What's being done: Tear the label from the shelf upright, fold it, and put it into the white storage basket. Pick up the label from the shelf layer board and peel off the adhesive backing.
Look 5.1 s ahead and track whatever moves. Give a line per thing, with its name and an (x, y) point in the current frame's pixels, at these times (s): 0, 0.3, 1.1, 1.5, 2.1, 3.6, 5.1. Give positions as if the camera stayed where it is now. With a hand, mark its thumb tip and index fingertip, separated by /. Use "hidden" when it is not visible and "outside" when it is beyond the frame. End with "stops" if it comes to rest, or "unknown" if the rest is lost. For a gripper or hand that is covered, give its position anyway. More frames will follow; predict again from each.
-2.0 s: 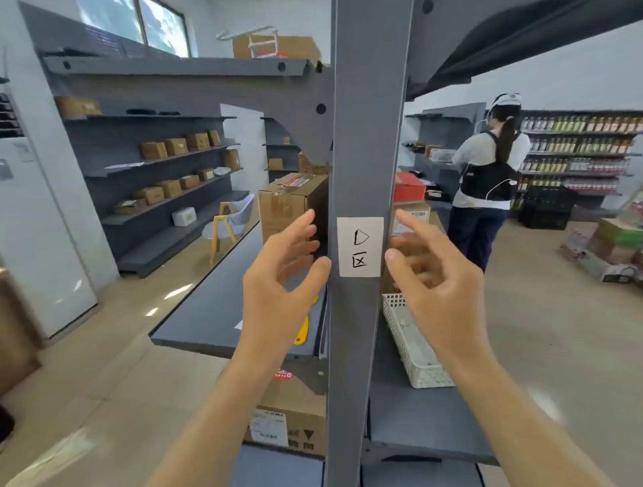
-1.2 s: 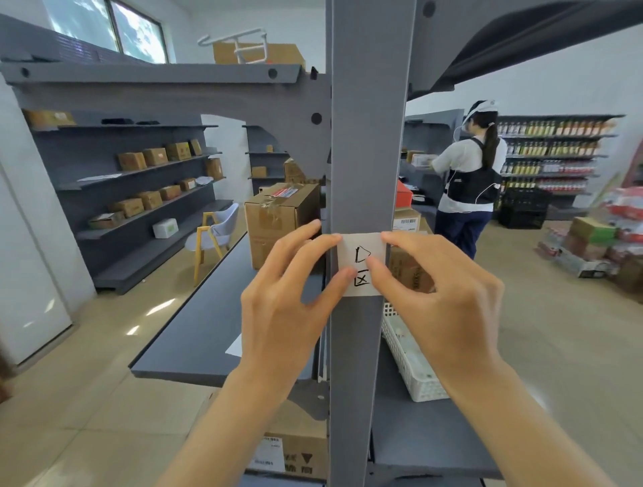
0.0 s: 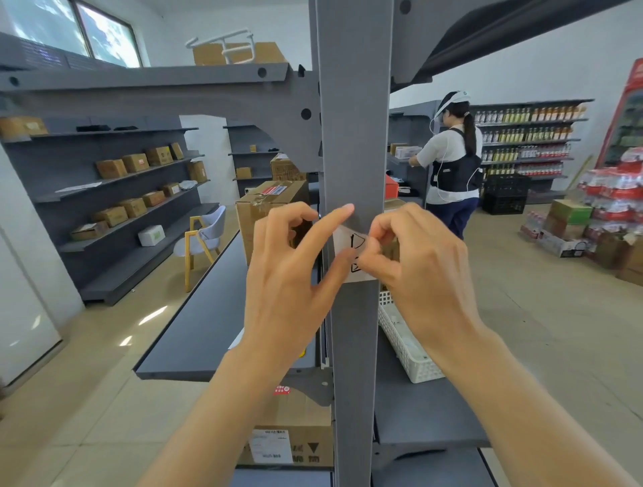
white label marked D: (355, 253) (360, 264) (450, 262) (492, 264) (473, 273) hidden hidden
white label marked C: (237, 338) (237, 338) (237, 338) (237, 338) (237, 338) (237, 338) (258, 335)
left hand: (347, 248)/(340, 213) (349, 250)/(346, 247) (437, 278)/(440, 244) (500, 273)/(478, 251) (468, 275)/(471, 260) (469, 264)/(450, 226) (240, 324)/(242, 307)
right hand: (371, 244)/(376, 245) (364, 257)/(381, 221) (453, 273)/(446, 234) (511, 268)/(506, 258) (484, 279)/(475, 255) (480, 259)/(488, 227) (242, 329)/(266, 311)

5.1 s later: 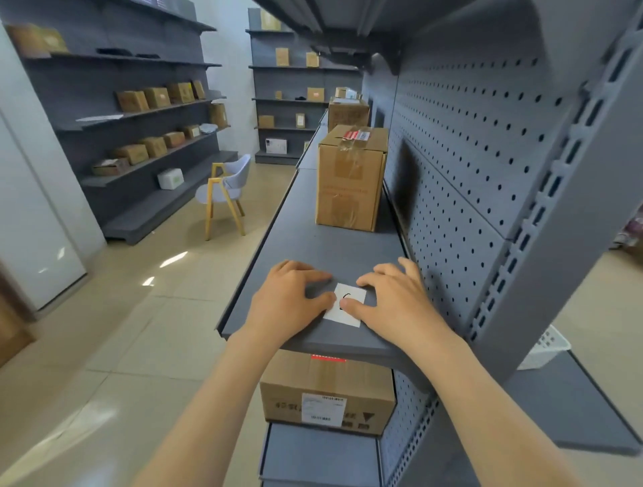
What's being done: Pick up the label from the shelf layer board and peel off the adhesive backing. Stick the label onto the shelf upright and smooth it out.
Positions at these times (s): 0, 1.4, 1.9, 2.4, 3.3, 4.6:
white label marked C: (346, 304) (425, 297) (432, 308) (409, 243) outside (608, 239)
white label backing paper: hidden hidden hidden hidden outside (559, 275)
left hand: (333, 291)/(329, 271) (368, 254)/(390, 268) (374, 263)/(394, 269) (409, 255)/(422, 254) outside (613, 208)/(580, 211)
right hand: (339, 297)/(357, 278) (405, 277)/(392, 233) (407, 282)/(405, 222) (420, 269)/(410, 268) outside (627, 207)/(615, 220)

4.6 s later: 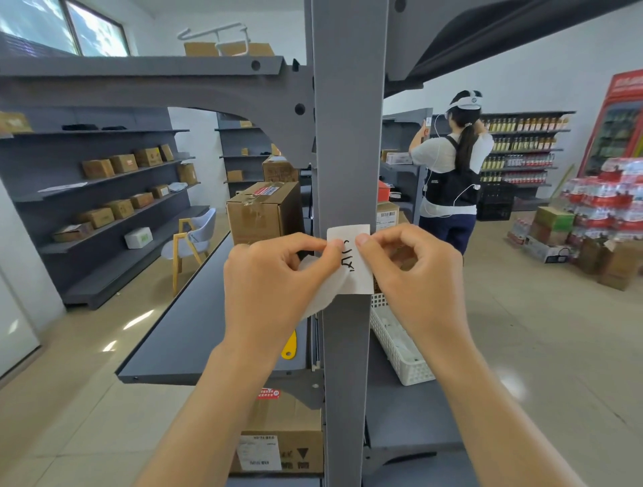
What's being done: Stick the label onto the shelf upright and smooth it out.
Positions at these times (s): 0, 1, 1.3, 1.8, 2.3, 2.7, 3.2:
white label backing paper: (320, 288) (313, 285) (308, 308) (310, 277) (311, 274) (331, 312) (446, 319)
left hand: (339, 239)/(334, 242) (344, 255)/(305, 254) (341, 279)/(302, 266) (332, 243)/(298, 240) (331, 233)/(299, 227) (352, 276)/(315, 270) (428, 264)/(425, 264)
right hand: (365, 236)/(365, 245) (353, 255)/(391, 270) (354, 270)/(390, 283) (354, 236)/(391, 257) (352, 216)/(384, 246) (358, 261)/(397, 283) (442, 304)/(462, 287)

